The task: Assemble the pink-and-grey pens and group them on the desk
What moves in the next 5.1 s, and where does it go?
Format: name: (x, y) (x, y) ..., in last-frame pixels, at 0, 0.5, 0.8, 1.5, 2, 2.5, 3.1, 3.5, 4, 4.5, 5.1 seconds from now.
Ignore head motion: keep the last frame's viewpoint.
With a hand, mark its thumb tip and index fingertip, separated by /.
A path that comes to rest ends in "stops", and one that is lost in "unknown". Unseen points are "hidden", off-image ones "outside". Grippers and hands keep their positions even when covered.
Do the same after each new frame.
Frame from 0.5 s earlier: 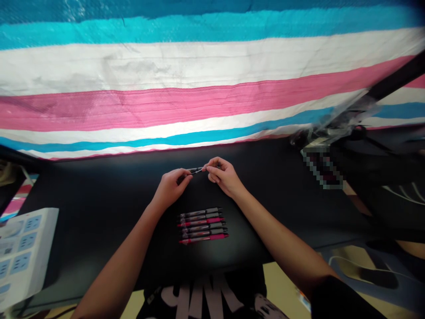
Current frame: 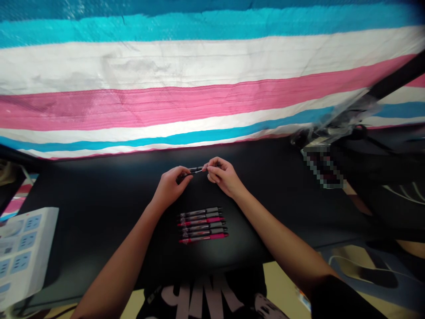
right hand: (207, 168)/(211, 168) (206, 167)/(208, 165) (207, 167)/(210, 167) (203, 171)/(203, 170) (201, 171)/(201, 166) (219, 155)/(210, 162) (216, 157)/(208, 163) (207, 164)/(202, 167) (210, 162)/(210, 162) (204, 168)/(203, 165) (204, 168)/(206, 166)

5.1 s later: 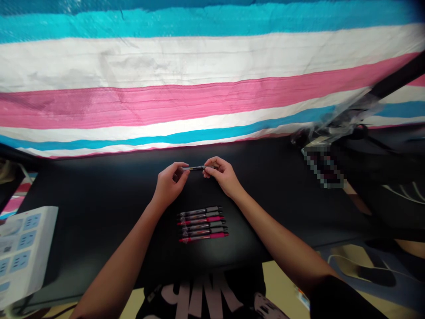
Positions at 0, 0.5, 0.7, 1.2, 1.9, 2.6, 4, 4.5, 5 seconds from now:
left hand: (188, 171)/(188, 167) (187, 170)/(188, 164) (186, 169)/(187, 165) (186, 169)/(186, 166) (187, 172)/(190, 170) (189, 174)/(192, 171) (190, 176)/(193, 172) (192, 178)/(196, 174) (174, 160)/(176, 159)
right hand: (204, 168)/(206, 166) (208, 162)/(208, 165) (208, 166)/(210, 162) (208, 164)/(207, 164) (202, 170)/(204, 165) (202, 172)/(202, 169) (203, 168)/(207, 177) (203, 167)/(211, 181) (205, 165)/(208, 176)

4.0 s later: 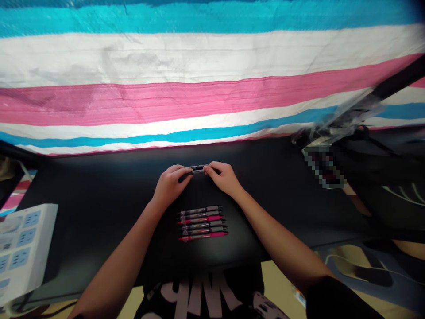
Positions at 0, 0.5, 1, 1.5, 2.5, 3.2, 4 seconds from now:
grey and black pen: (197, 172) (198, 173) (191, 165) (187, 173) stops
left hand: (191, 175)/(194, 171) (193, 177)/(196, 173) (174, 159)/(176, 157) (169, 159)/(169, 168) (163, 155)/(173, 173) (162, 154)/(171, 173) (163, 154)/(175, 173)
right hand: (203, 167)/(207, 176) (203, 166)/(212, 180) (205, 164)/(208, 175) (196, 180)/(203, 182) (194, 181)/(201, 182) (193, 181)/(196, 186) (193, 180)/(193, 185)

